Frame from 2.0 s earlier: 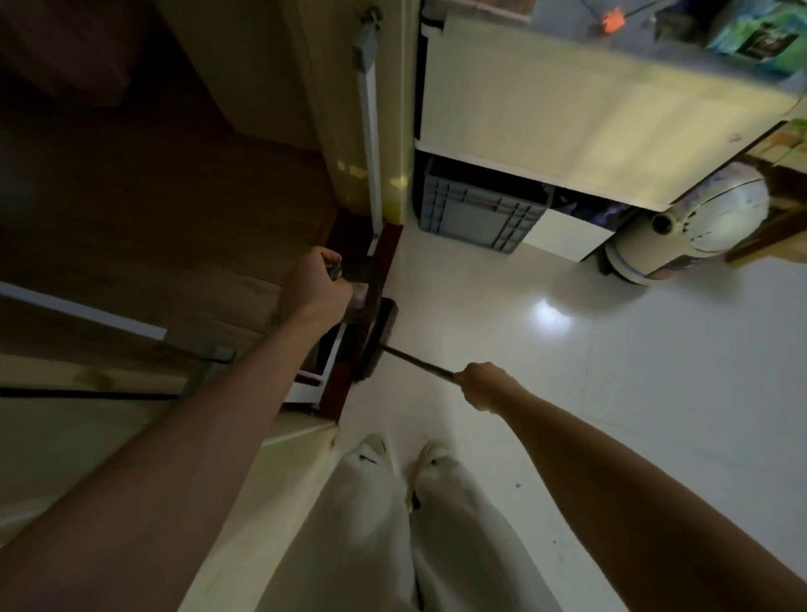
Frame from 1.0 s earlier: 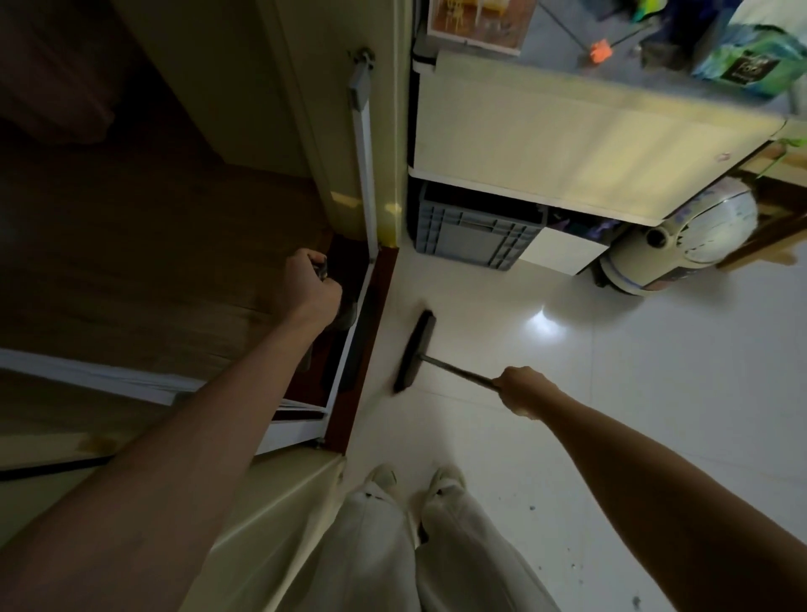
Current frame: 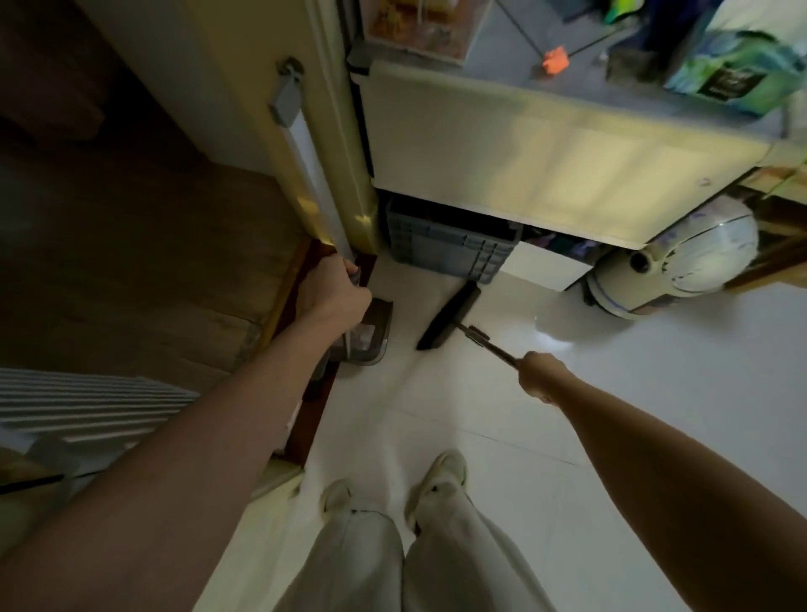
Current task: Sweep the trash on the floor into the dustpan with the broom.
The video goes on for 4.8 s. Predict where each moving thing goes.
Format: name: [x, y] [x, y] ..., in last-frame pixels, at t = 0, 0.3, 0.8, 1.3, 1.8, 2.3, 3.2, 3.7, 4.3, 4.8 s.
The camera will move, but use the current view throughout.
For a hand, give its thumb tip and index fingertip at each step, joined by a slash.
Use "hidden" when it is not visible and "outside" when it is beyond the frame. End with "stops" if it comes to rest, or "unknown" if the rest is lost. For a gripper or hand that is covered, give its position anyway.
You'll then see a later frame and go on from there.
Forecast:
broom with black bristles and metal handle: [456, 323] [538, 325] [565, 341] [542, 292] [567, 350] [551, 525] outside outside outside outside
gray long-handled dustpan: [366, 334] [441, 323] [496, 315] [511, 320] [521, 347] [478, 419] outside outside outside outside
left hand: [357, 290]/[354, 267] [434, 267]/[429, 249] [494, 262]/[490, 247] [519, 287]/[517, 279] [532, 298]/[537, 303] [508, 379]/[511, 382] [511, 606]/outside outside outside outside
right hand: [532, 373]/[528, 369] [610, 390]/[606, 390] [620, 411]/[609, 406] [586, 365]/[578, 359] [608, 446]/[590, 437] outside outside outside outside outside

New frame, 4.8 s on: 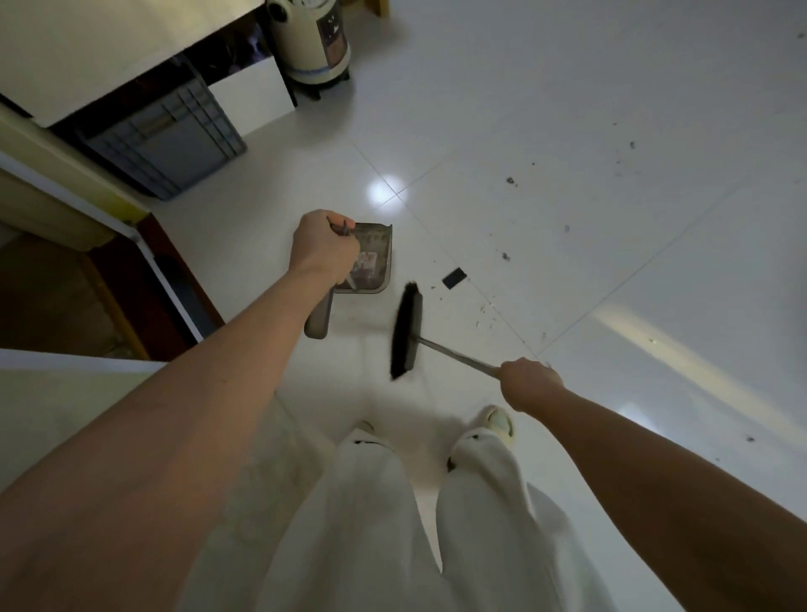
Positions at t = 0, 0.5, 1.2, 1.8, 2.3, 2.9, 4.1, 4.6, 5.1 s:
broom with black bristles and metal handle: [416, 337] [496, 358] [513, 436] [500, 420] [666, 317] [647, 291] [501, 180] [487, 125] [606, 93]
gray long-handled dustpan: [364, 260] [448, 282] [411, 418] [461, 373] [586, 247] [636, 192] [391, 105] [438, 81] [550, 49]
left hand: [340, 241]/[357, 227] [413, 270]/[420, 252] [382, 413]/[386, 388] [442, 388]/[433, 359] [564, 228]/[568, 217] [592, 188]/[620, 171] [369, 69]/[378, 60] [417, 46]/[422, 39] outside
right hand: [516, 375]/[501, 373] [621, 381]/[605, 378] [610, 427]/[597, 422] [618, 430]/[596, 419] [772, 335]/[752, 333] [761, 312]/[737, 312] [570, 187]/[563, 192] [571, 159]/[560, 163] [667, 124]/[663, 128]

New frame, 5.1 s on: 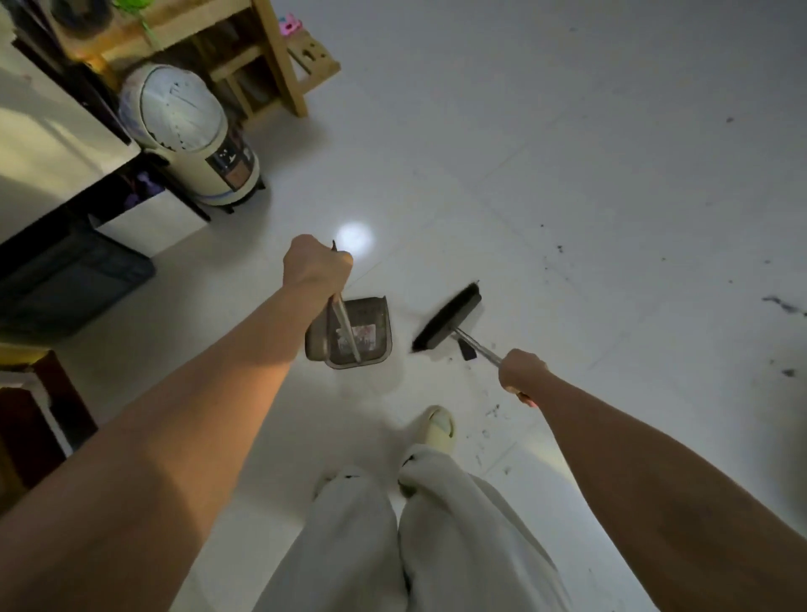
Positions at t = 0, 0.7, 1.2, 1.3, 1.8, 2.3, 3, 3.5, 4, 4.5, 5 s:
broom with black bristles and metal handle: [455, 328] [466, 234] [493, 219] [514, 229] [452, 137] [472, 85] [584, 114] [574, 92] outside [551, 7] outside
gray long-handled dustpan: [357, 333] [450, 184] [425, 114] [423, 95] [444, 42] outside outside outside outside outside outside
left hand: [336, 261]/[333, 264] [415, 145]/[421, 142] [422, 75]/[432, 79] [421, 61]/[432, 62] [432, 29]/[438, 31] [451, 6]/[461, 1] outside outside outside outside outside
right hand: [517, 375]/[514, 377] [534, 302]/[524, 307] [527, 271]/[525, 278] [544, 265]/[539, 272] [519, 188]/[509, 196] [523, 129]/[515, 136] [636, 156]/[627, 169] [597, 121]/[593, 133] [573, 47]/[566, 59] [578, 45]/[572, 60] [644, 11]/[634, 25]

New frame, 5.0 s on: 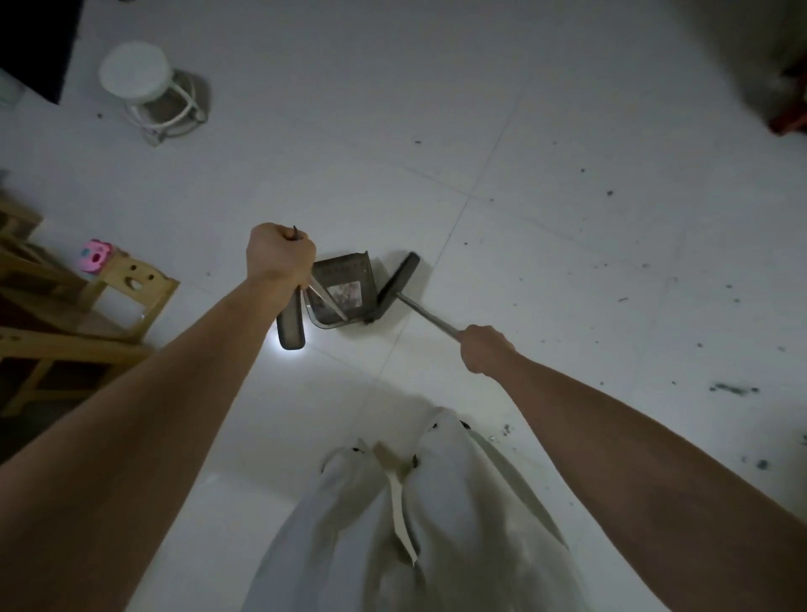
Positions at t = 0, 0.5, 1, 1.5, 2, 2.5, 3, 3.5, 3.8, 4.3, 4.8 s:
broom with black bristles and metal handle: [400, 294] [522, 333] [526, 342] [642, 411] [460, 291] [254, 224] [252, 212] [295, 200] [348, 170] [488, 171] [585, 152]
gray long-handled dustpan: [340, 291] [442, 254] [560, 270] [589, 328] [441, 234] [194, 148] [117, 146] [191, 126] [281, 112] [440, 77] [574, 59]
left hand: [298, 250]/[306, 247] [431, 210]/[443, 203] [546, 229]/[561, 224] [580, 261]/[596, 263] [405, 192]/[419, 182] [182, 155]/[190, 136] [102, 148]/[111, 137] [180, 118]/[196, 114] [261, 99]/[272, 92] [421, 58]/[434, 52] [561, 20]/[575, 13]
right hand: [474, 349]/[470, 345] [579, 391]/[572, 388] [584, 424]/[574, 420] [672, 486]/[661, 469] [529, 352]/[523, 344] [340, 256]/[337, 256] [328, 224]/[328, 231] [358, 231]/[362, 235] [422, 215]/[419, 218] [545, 223]/[542, 227] [651, 207]/[638, 209]

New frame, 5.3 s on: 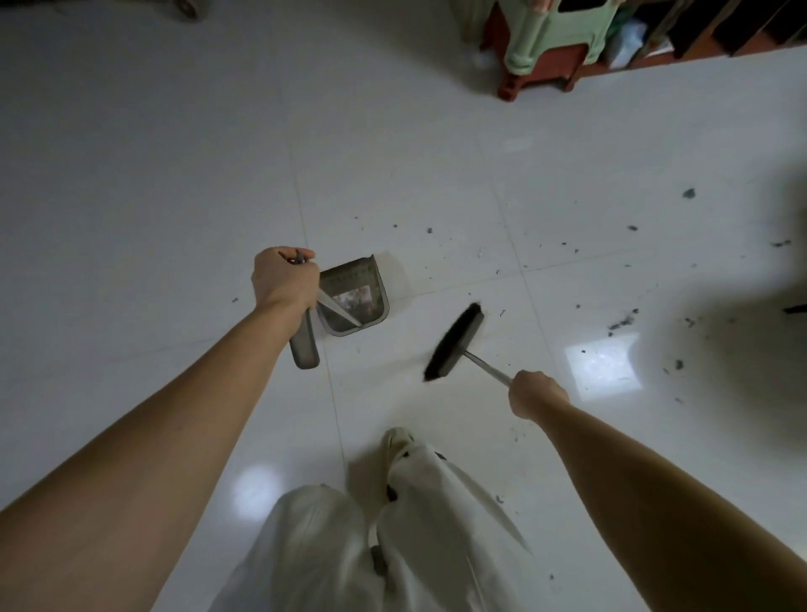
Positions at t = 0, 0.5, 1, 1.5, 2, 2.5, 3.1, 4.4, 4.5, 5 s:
broom with black bristles and metal handle: [463, 350] [270, 309] [83, 290] [120, 255] [109, 264] [266, 246] [425, 289] [63, 238] [11, 256] outside
gray long-handled dustpan: [352, 297] [227, 242] outside outside outside [132, 226] [328, 237] [7, 313] outside outside
left hand: [306, 269]/[316, 258] [176, 231]/[178, 217] outside outside outside [101, 188]/[116, 183] [312, 197]/[322, 194] outside outside outside
right hand: [522, 393]/[520, 388] [349, 330]/[351, 327] [173, 295]/[180, 293] [157, 262]/[173, 261] [177, 275]/[188, 275] [314, 274]/[323, 276] [462, 317]/[461, 317] [176, 266]/[190, 263] [132, 274]/[145, 277] [56, 314]/[70, 316]

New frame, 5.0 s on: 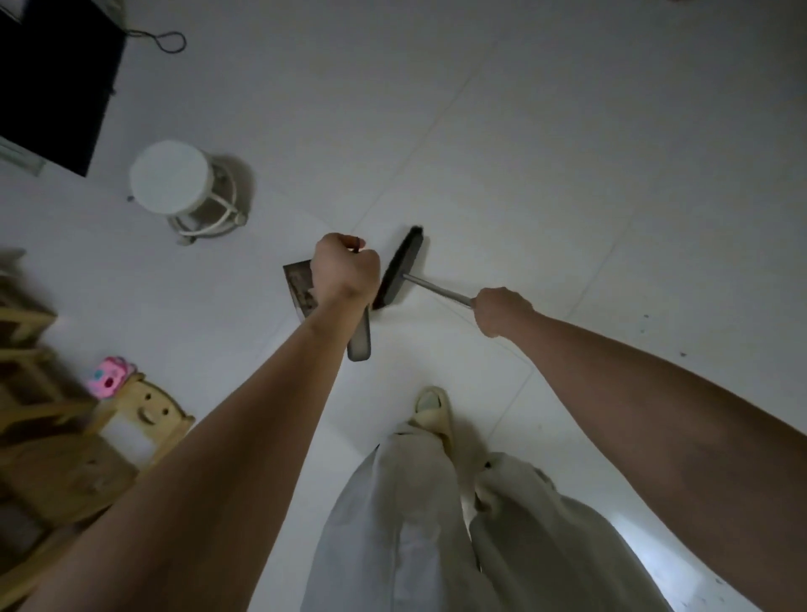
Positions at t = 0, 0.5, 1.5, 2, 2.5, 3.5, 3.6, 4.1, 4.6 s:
broom with black bristles and metal handle: [406, 275] [524, 243] [661, 239] [748, 292] outside outside outside outside outside
gray long-handled dustpan: [306, 288] [455, 242] [656, 171] [757, 230] outside outside outside outside outside
left hand: [353, 259]/[363, 244] [429, 212]/[441, 200] [647, 140]/[644, 134] [763, 189]/[770, 189] outside outside outside outside outside
right hand: [490, 315]/[481, 309] [585, 304]/[582, 303] [750, 284]/[733, 282] outside/[799, 375] outside outside outside outside outside

